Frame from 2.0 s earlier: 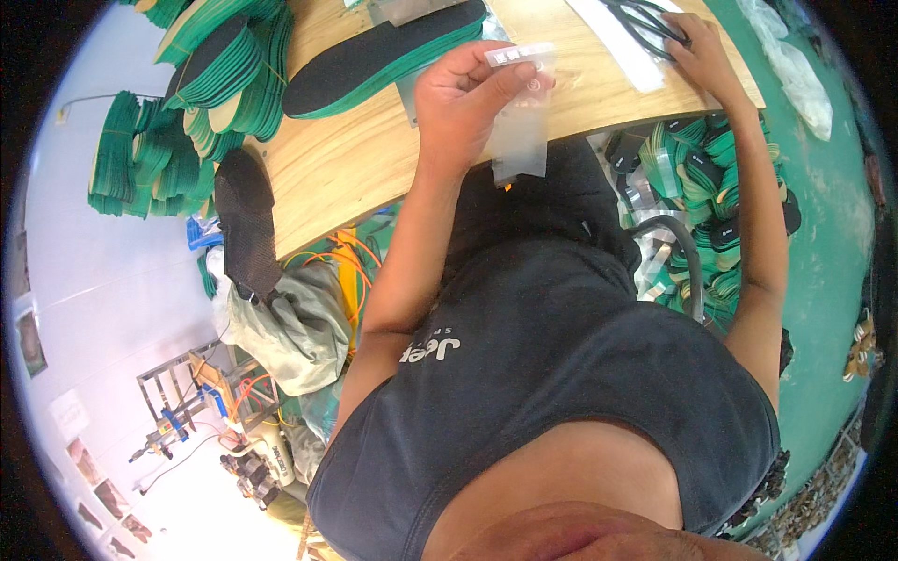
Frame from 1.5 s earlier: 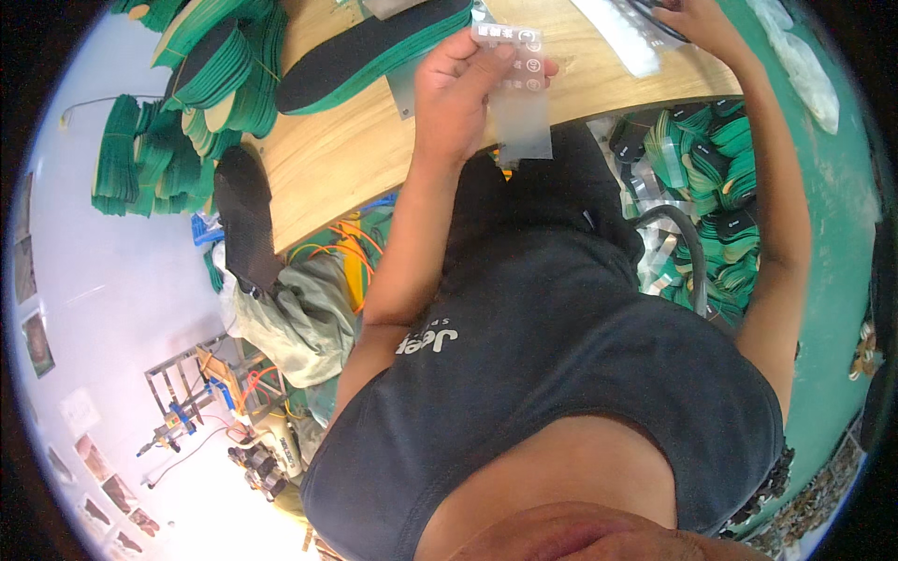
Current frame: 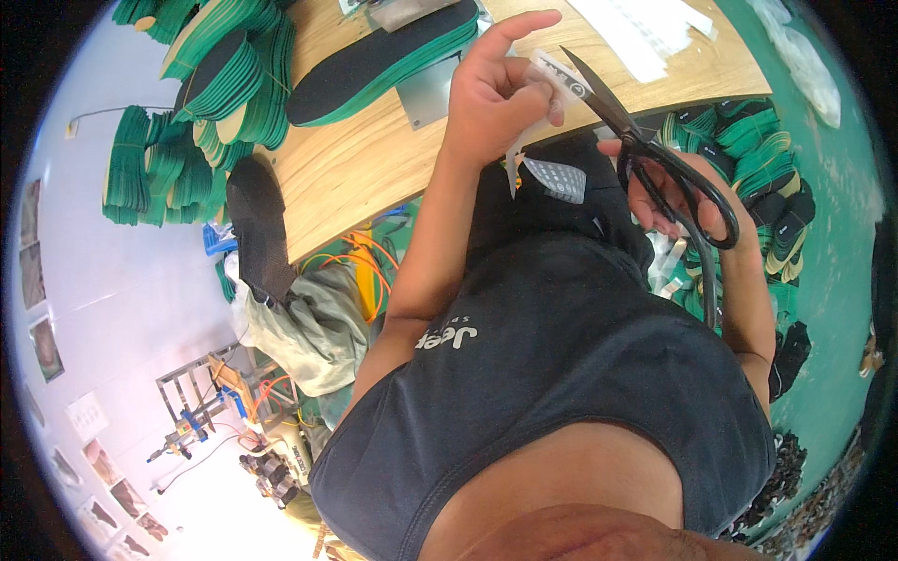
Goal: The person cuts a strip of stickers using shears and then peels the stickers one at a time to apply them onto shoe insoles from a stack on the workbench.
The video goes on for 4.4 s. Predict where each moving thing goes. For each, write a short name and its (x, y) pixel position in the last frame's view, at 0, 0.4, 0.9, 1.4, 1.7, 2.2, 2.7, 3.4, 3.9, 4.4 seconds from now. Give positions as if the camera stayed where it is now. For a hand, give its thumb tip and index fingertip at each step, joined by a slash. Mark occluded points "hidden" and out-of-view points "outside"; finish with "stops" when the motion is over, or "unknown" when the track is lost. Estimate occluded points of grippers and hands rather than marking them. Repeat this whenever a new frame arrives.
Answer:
translucent sticker strip with white logos: (547, 112) (565, 104) (560, 120) (690, 150) (652, 145) (531, 118) (512, 106) (496, 99) (493, 94) (512, 90)
black shears: (645, 147) (648, 149) (827, 228) (778, 180) (822, 195) (621, 17) outside stops
stack of black and green insoles: (382, 65) (382, 65) (382, 65) (382, 65) (382, 65) (382, 65) (382, 65) (399, 65) stops
blank translucent film piece: hidden hidden hidden (692, 187) (758, 207) hidden hidden hidden hidden hidden
left hand: (537, 90)/(535, 19) (555, 99)/(538, 16) (576, 97)/(591, 30) (737, 155)/(726, 133) (711, 132)/(697, 125) (509, 65)/(532, 78) (457, 59)/(478, 49) (330, 96)/(295, 94) (339, 108)/(293, 93) (348, 109)/(286, 89)
right hand: (720, 209)/(605, 142) (731, 201)/(603, 150) (852, 288)/(792, 165) (757, 162)/(789, 137) (811, 184)/(827, 170) (628, 28)/outside (514, 116)/(511, 99) (529, 15)/(530, 3) (520, 10)/(509, 21) (532, 26)/(523, 27)

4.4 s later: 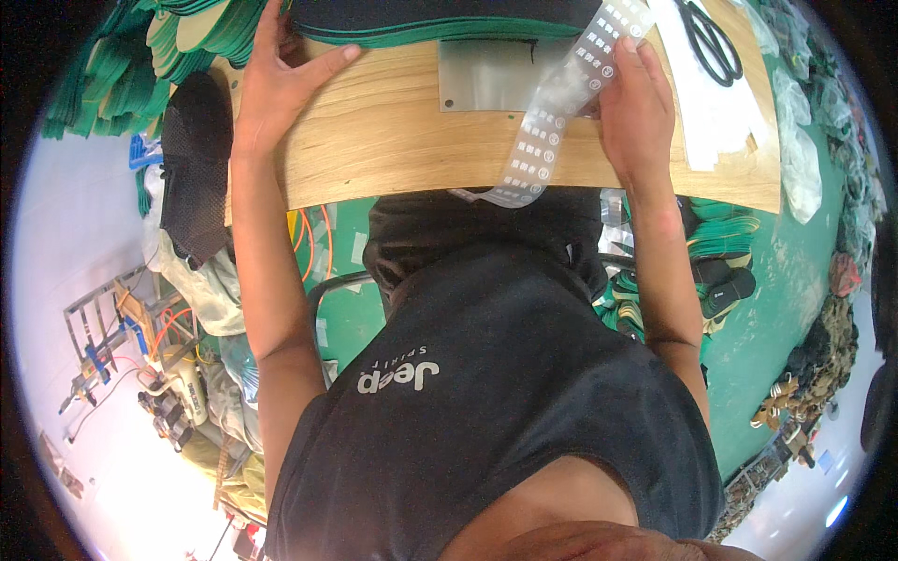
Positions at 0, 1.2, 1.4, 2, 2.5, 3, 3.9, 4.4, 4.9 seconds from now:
translucent sticker strip with white logos: (558, 101) (574, 105) (578, 107) (569, 97) (526, 106) (576, 96) (554, 95) (545, 98) (544, 88)
stack of black and green insoles: (438, 18) (462, 10) (459, 10) (469, 2) outside outside outside (448, 2) outside
left hand: (363, 45)/outside (478, 24)/outside (481, 21)/outside (481, 20)/outside (504, 46)/(510, 41) (484, 25)/outside (485, 27)/outside (466, 28)/outside (465, 33)/outside
right hand: (621, 54)/(606, 46) (634, 42)/(597, 27) (635, 52)/(607, 40) (626, 48)/(603, 40) (535, 90)/(525, 102) (590, 48)/(571, 60) (573, 29)/(553, 32) (566, 30)/(545, 35) (556, 23)/(539, 41)

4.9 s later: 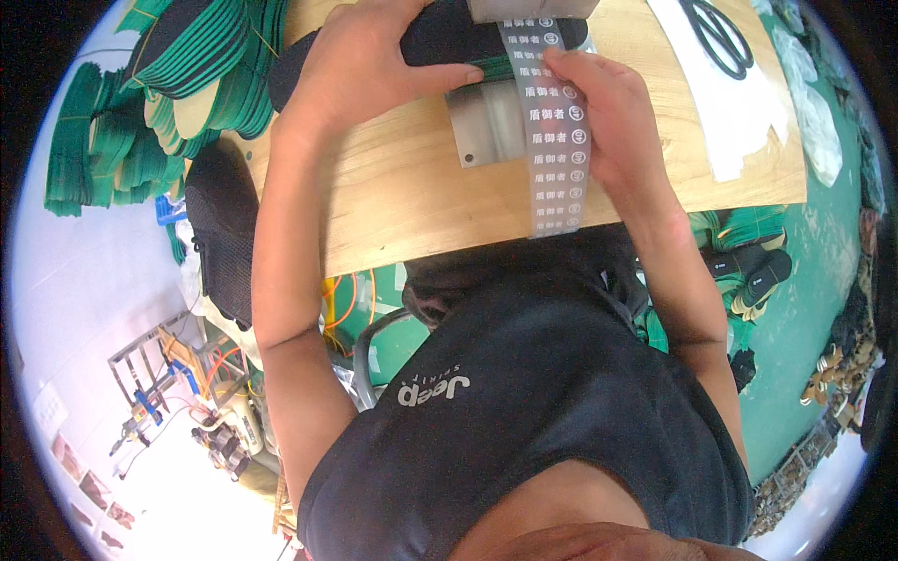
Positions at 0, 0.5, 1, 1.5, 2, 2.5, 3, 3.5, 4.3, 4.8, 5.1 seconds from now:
translucent sticker strip with white logos: (554, 123) (557, 128) (553, 132) (566, 158) (572, 123) (574, 123) (568, 136) (632, 135) (569, 128) (568, 136) (565, 136)
left hand: (462, 74)/(429, 2) (467, 77)/(435, 0) (469, 69)/(453, 9) (407, 43)/(407, 12) outside (422, 6)/(406, 17) (468, 46)/(440, 1) (452, 56)/outside (371, 15)/outside (423, 24)/(418, 22) (473, 68)/(455, 19)
right hand: (553, 49)/(539, 71) (555, 45)/(540, 66) (558, 54)/(542, 73) (580, 129)/(571, 154) (566, 55)/(554, 76) (571, 52)/(557, 66) (562, 55)/(547, 68) (656, 60)/(638, 56) (562, 50)/(551, 69) (561, 56)/(547, 67) (565, 55)/(551, 82)

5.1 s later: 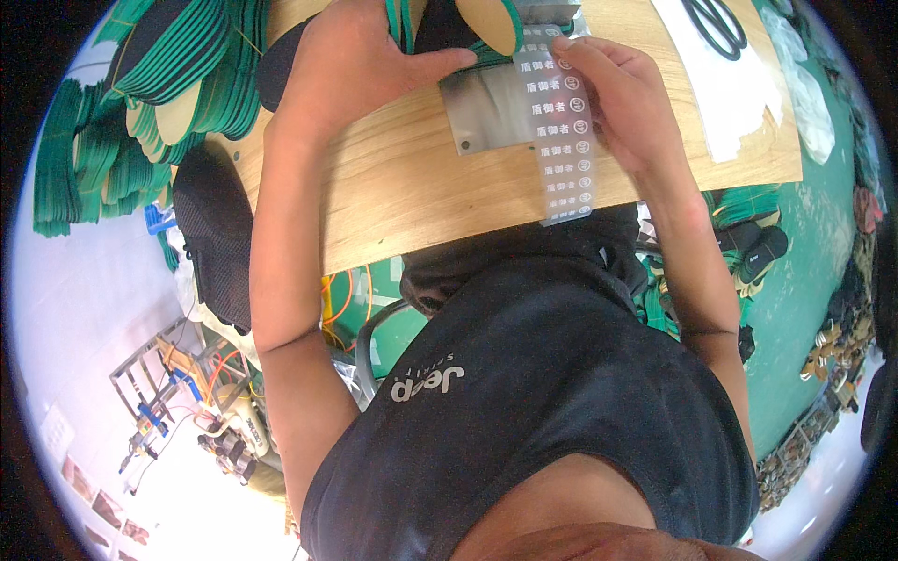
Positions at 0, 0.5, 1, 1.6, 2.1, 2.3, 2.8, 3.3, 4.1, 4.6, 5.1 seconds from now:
translucent sticker strip with white logos: (561, 119) (625, 117) (574, 113) (556, 111) (577, 117) (567, 119) (556, 113) (558, 112) (558, 120) (559, 121) (594, 117)
stack of black and green insoles: (428, 31) (424, 29) (420, 41) (415, 46) (420, 39) (426, 36) (423, 43) (428, 43) (425, 48) (435, 37) (429, 30)
left hand: (465, 54)/(443, 4) (439, 43)/(427, 6) outside (357, 2)/outside (354, 1)/outside (337, 3)/outside outside outside outside (474, 63)/outside (459, 51)/outside
right hand: (558, 38)/(544, 65) (654, 43)/(635, 39) (582, 25)/(563, 39) (561, 38)/(553, 63) (590, 32)/(568, 36) (573, 34)/(558, 60) (556, 33)/(552, 58) (554, 42)/(548, 63) (554, 44)/(549, 68) (574, 40)/(563, 72) (628, 41)/(608, 51)

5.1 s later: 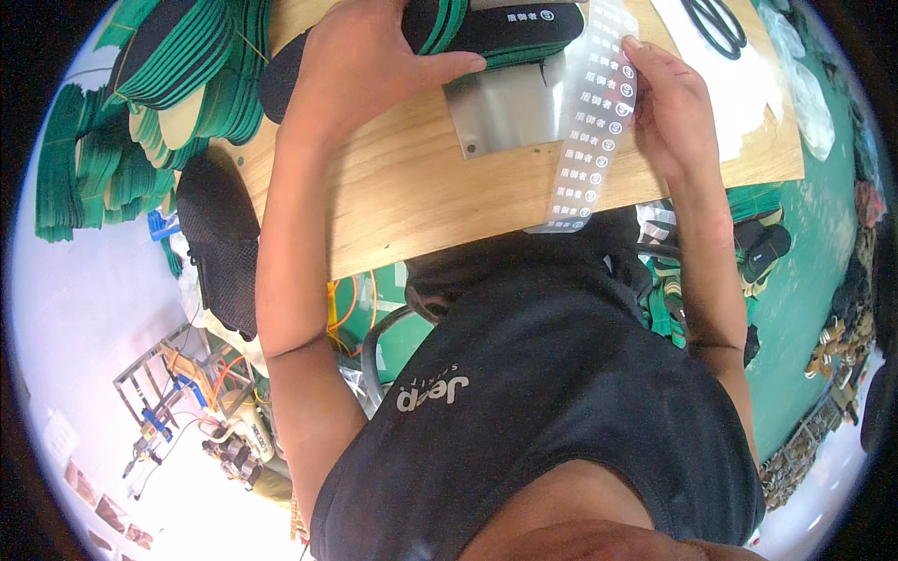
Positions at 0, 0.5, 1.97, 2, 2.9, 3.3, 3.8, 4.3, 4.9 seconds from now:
translucent sticker strip with white logos: (598, 119) (566, 116) (566, 128) (563, 128) (589, 123) (569, 137) (554, 119) (559, 120) (556, 129)
stack of black and green insoles: (432, 34) (422, 47) (436, 40) (436, 39) (415, 56) (413, 51) (410, 56) (412, 55) (424, 46)
left hand: (462, 54)/outside (340, 11)/outside (474, 74)/outside (480, 71)/outside (330, 22)/outside (336, 24)/outside (344, 19)/outside (340, 22)/outside (393, 50)/(375, 20)
right hand: (630, 42)/(611, 52) (560, 47)/(561, 80) (572, 49)/(565, 76) (570, 53)/(561, 78) (655, 34)/(625, 24) (581, 48)/(566, 68) (551, 51)/(555, 87) (552, 46)/(556, 79) (553, 47)/(552, 76)

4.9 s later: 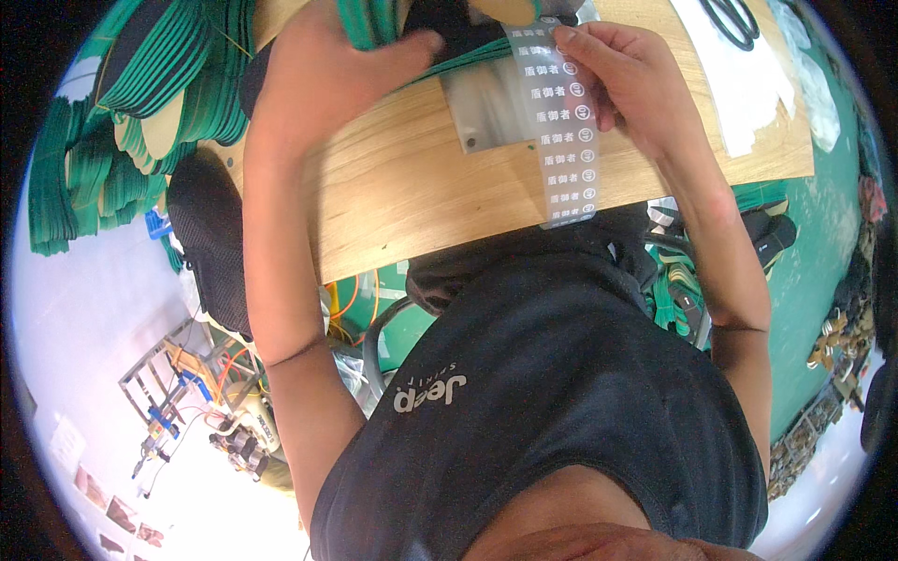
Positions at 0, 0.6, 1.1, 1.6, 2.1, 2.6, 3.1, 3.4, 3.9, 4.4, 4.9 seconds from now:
translucent sticker strip with white logos: (564, 119) (580, 120) (567, 110) (565, 111) (557, 117) (555, 122) (556, 111) (560, 139) (616, 114) (563, 118) (563, 110)
stack of black and green insoles: (421, 31) (425, 35) (402, 48) (401, 47) (428, 28) (430, 30) (434, 29) (439, 28) (437, 27) (381, 49) (391, 46)
left hand: (387, 36)/(367, 5) (412, 26)/outside (320, 15)/outside (324, 17)/outside (433, 51)/outside (436, 55)/outside (429, 57)/(401, 3) (433, 78)/outside (433, 70)/(405, 6) (305, 24)/outside (300, 13)/outside
right hand: (561, 32)/(559, 62) (618, 31)/(602, 53) (560, 38)/(569, 72) (558, 41)/(569, 77) (555, 41)/(561, 85) (555, 44)/(563, 86) (553, 49)/(566, 85) (564, 55)/(564, 84) (635, 48)/(621, 61) (564, 39)/(570, 68) (555, 40)/(569, 75)

